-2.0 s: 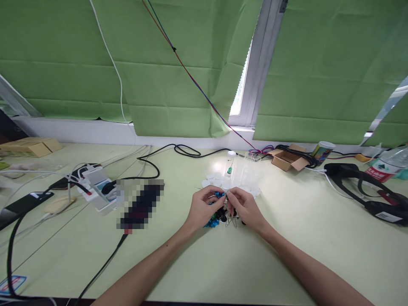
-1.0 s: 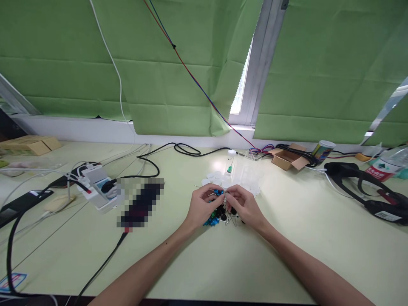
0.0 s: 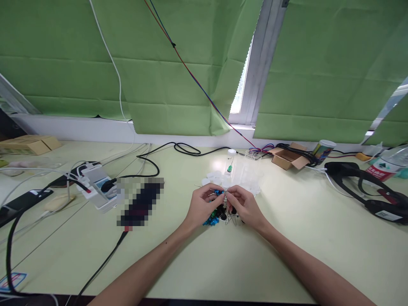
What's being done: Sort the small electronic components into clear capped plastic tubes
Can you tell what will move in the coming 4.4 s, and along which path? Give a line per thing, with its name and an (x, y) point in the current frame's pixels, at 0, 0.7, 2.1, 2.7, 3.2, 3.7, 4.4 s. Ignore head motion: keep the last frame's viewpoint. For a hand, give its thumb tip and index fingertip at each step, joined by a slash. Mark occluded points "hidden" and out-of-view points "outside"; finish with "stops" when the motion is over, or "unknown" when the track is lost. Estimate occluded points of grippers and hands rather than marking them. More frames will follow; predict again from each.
right hand: (227, 194)/(226, 198) (228, 192)/(226, 199) (228, 193)/(229, 205) (227, 193)/(225, 199) (228, 192)/(229, 205) (226, 194)/(224, 198) (229, 191)/(231, 209)

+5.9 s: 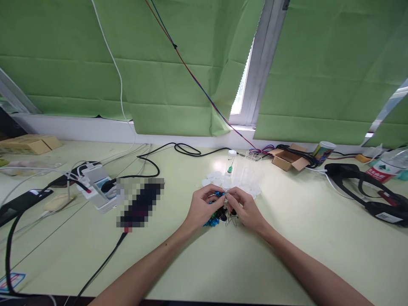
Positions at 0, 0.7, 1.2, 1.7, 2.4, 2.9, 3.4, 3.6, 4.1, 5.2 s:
right hand: (227, 195)/(225, 200) (229, 193)/(231, 208) (227, 195)/(225, 201) (229, 193)/(231, 208) (227, 196)/(225, 199) (228, 194)/(230, 209) (227, 197)/(224, 198) (227, 196)/(224, 200) (229, 194)/(231, 209) (228, 195)/(228, 206)

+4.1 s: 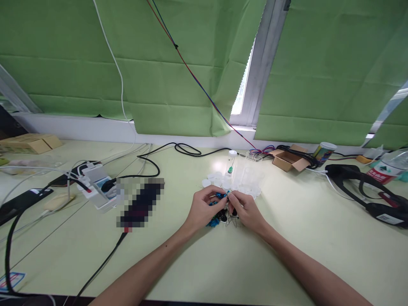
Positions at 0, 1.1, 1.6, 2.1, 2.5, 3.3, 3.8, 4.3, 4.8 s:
right hand: (230, 194)/(232, 210) (229, 196)/(229, 207) (228, 196)/(225, 200) (230, 194)/(231, 209) (229, 194)/(227, 203) (230, 193)/(232, 210) (228, 196)/(226, 203) (230, 193)/(232, 210) (228, 196)/(225, 200)

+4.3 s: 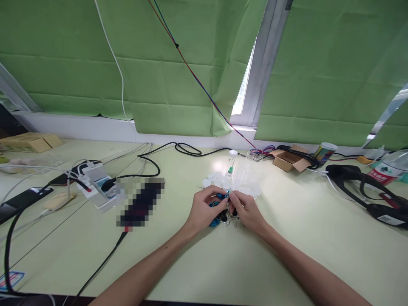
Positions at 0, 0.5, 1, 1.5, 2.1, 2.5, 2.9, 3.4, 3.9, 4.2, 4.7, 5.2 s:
right hand: (230, 193)/(232, 211) (228, 196)/(226, 200) (230, 194)/(232, 210) (229, 196)/(227, 201) (230, 194)/(231, 208) (229, 196)/(227, 202) (230, 194)/(232, 210) (228, 196)/(226, 203) (230, 194)/(230, 209) (229, 197)/(226, 199) (230, 193)/(230, 207) (230, 195)/(230, 207)

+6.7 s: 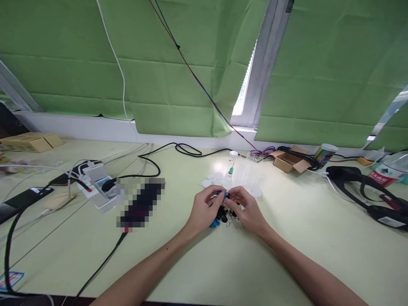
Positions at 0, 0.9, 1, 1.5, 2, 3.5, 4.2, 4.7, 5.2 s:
left hand: (225, 193)/(228, 193) (218, 184)/(222, 212) (220, 185)/(221, 212) (224, 191)/(223, 212) (225, 191)/(226, 210) (223, 190)/(218, 211) (223, 189)/(219, 213) stops
right hand: (227, 200)/(228, 196) (229, 200)/(228, 197) (229, 200)/(227, 197) (228, 201)/(226, 199) (231, 201)/(228, 202) (230, 201)/(228, 200) (230, 200)/(229, 205) stops

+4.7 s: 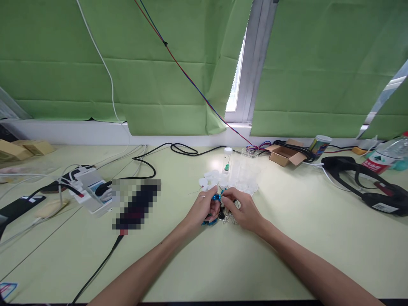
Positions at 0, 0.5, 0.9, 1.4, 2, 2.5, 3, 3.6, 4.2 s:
right hand: (224, 198)/(223, 202) (223, 198)/(222, 201) (223, 200)/(222, 204) (222, 202)/(220, 197) (223, 200)/(222, 205) (223, 198)/(224, 206) (222, 201)/(221, 202) (223, 198)/(225, 209) (223, 197)/(229, 211)

